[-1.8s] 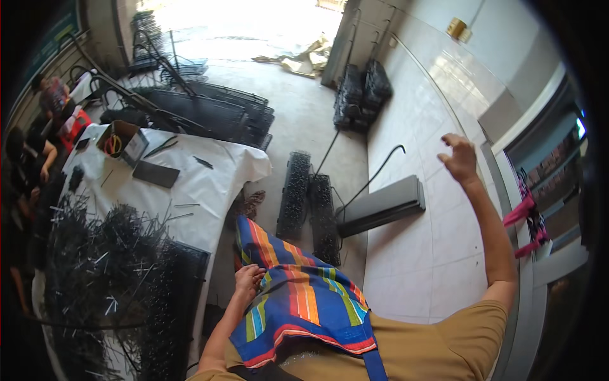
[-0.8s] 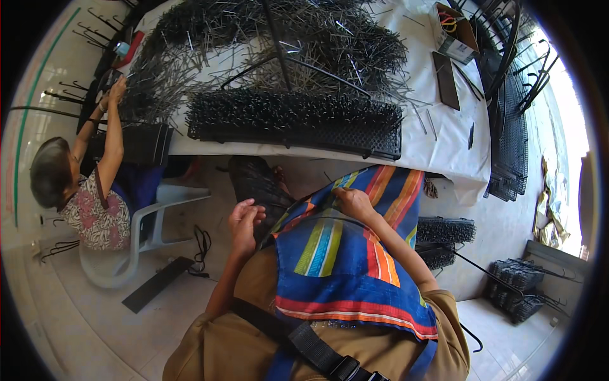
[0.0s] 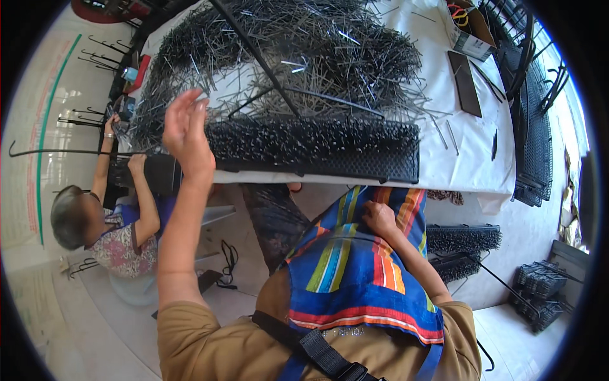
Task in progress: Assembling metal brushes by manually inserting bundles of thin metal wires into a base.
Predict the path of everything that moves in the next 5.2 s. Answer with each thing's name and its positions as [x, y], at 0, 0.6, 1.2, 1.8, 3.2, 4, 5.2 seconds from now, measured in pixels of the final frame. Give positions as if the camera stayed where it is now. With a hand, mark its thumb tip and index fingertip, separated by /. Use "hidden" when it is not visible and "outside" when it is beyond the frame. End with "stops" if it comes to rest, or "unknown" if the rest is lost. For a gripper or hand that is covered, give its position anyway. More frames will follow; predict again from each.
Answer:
bundle of thin metal wires: hidden hidden hidden [282, 62] [273, 56] [266, 38] [256, 54]
left hand: [203, 104]/[194, 93] [286, 44]/[281, 55] [289, 44]/[284, 46] [287, 50]/[282, 53] [277, 59]/[270, 56] [267, 42]/[253, 42] [265, 53]/[263, 56]
right hand: [366, 217]/[366, 208] [367, 220]/[369, 208] [360, 219]/[358, 209] [358, 215]/[356, 205] [359, 213]/[357, 204] [282, 61]/[299, 32] [291, 78]/[286, 62]

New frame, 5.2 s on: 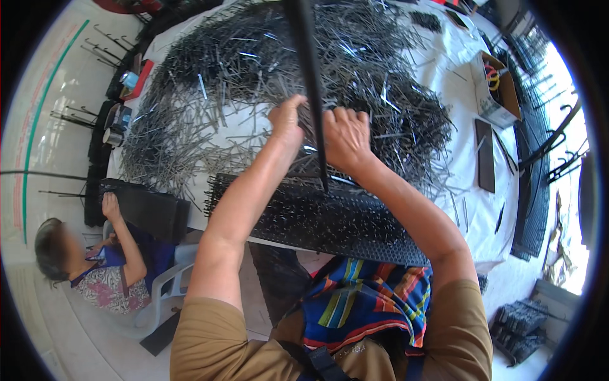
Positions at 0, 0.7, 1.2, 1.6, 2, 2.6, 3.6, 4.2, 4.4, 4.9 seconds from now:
bundle of thin metal wires: [293, 100] [298, 90] [290, 80] [333, 119] [351, 112] [328, 104] [309, 91] [342, 108] [355, 114] [331, 106]
left hand: [302, 98]/[299, 101] [321, 98]/[318, 100] [311, 76]/[306, 74] [335, 99]/[336, 105] [358, 135]/[360, 130] [338, 96]/[342, 100] [321, 88]/[320, 88] [355, 110]/[355, 106] [366, 136]/[362, 133] [329, 86]/[330, 87]
right hand: [332, 142]/[328, 120] [332, 132]/[334, 124] [325, 85]/[318, 92] [340, 107]/[334, 121] [366, 70]/[356, 76] [398, 68]/[401, 75] [343, 88]/[321, 98] [366, 74]/[339, 88] [364, 69]/[349, 70] [355, 100]/[354, 103]

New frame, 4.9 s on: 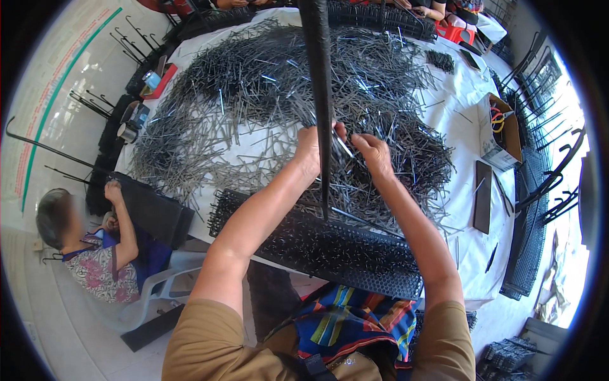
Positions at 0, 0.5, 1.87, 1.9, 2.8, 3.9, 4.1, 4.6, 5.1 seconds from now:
bundle of thin metal wires: [335, 141] [320, 141] [351, 353] [352, 348] [363, 310] [365, 302] stops
left hand: [335, 121]/[336, 122] [329, 130]/[329, 133] [357, 365]/[366, 355] [358, 360]/[366, 351] [370, 319]/[375, 309] [376, 309]/[378, 305] stops
right hand: [358, 137]/[357, 138] [366, 128]/[358, 136] [372, 341]/[352, 331] [382, 334]/[362, 324] [386, 304]/[388, 299] [400, 272]/[401, 269] [397, 284]/[400, 278] [422, 273]/[424, 274] [407, 273]/[408, 269]

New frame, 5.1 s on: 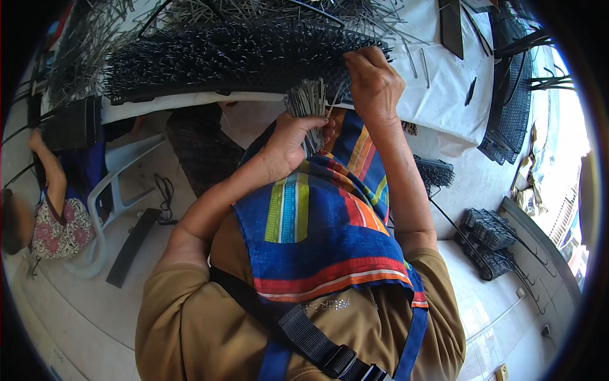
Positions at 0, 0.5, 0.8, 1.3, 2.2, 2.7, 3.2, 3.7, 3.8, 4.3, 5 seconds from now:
bundle of thin metal wires: [309, 111] [309, 112] [313, 112] [315, 111] [314, 110] [315, 111] [319, 111] stops
left hand: [326, 121]/[329, 118] [327, 122]/[329, 114] [330, 122]/[331, 115] [334, 121]/[335, 113] [331, 121]/[332, 112] [334, 121]/[335, 114] [337, 121]/[339, 116] [339, 124]/[343, 115] [341, 123]/[343, 114] [336, 123]/[337, 117] [339, 118]/[343, 114]
right hand: [353, 63]/[353, 56] [377, 79]/[383, 75] [379, 66]/[381, 66] [364, 63]/[366, 61] [385, 67]/[387, 68] [374, 66]/[377, 65] [363, 71]/[363, 62] [354, 95]/[357, 88] [353, 96]/[356, 88] [384, 64]/[387, 64] [368, 91]/[366, 63]

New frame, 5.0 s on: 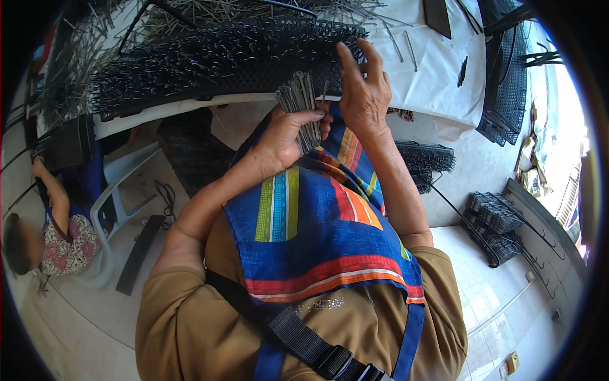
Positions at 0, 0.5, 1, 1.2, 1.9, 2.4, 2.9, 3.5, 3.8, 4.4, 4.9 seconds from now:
bundle of thin metal wires: [302, 106] [301, 108] [304, 110] [302, 110] [298, 114] [299, 117] [278, 110] [278, 108] [278, 108] [282, 109] [284, 108]
left hand: [321, 112]/[325, 106] [321, 115]/[321, 107] [324, 120]/[323, 111] [323, 118]/[322, 112] [315, 121]/[317, 116] [315, 123]/[323, 118] [296, 115]/[298, 110] [296, 112]/[300, 107] [299, 114]/[301, 107] stops
right hand: [349, 80]/[342, 52] [387, 62]/[390, 63] [366, 63]/[367, 62] [362, 56]/[361, 50] [360, 58]/[359, 50] [328, 94]/[329, 85] [322, 51]/[326, 49] [309, 72]/[307, 52] [324, 75]/[327, 72] [313, 53]/[315, 49] [343, 61]/[350, 55]

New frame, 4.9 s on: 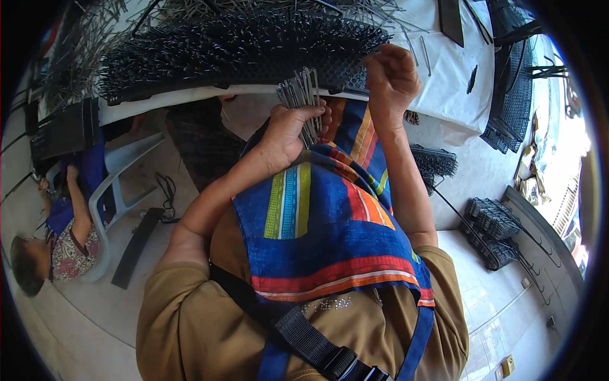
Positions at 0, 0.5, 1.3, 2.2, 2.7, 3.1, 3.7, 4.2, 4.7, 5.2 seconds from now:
bundle of thin metal wires: [304, 102] [306, 103] [298, 108] [264, 111] [267, 107] [264, 108] [266, 109] [267, 107] [273, 106] [276, 107]
left hand: [322, 109]/[324, 103] [324, 111]/[325, 105] [316, 116]/[318, 110] [280, 113]/[282, 107] [284, 108]/[286, 101] [281, 109]/[282, 101] [283, 109]/[284, 103] [285, 108]/[286, 102] [290, 109]/[292, 103] [293, 108]/[295, 102]
right hand: [367, 60]/[375, 55] [365, 58]/[371, 54] [349, 58]/[345, 54] [297, 43]/[298, 39] [290, 56]/[289, 49] [309, 52]/[315, 48] [289, 56]/[283, 49] [290, 52]/[291, 44] [316, 56]/[323, 52] [310, 38]/[316, 38]

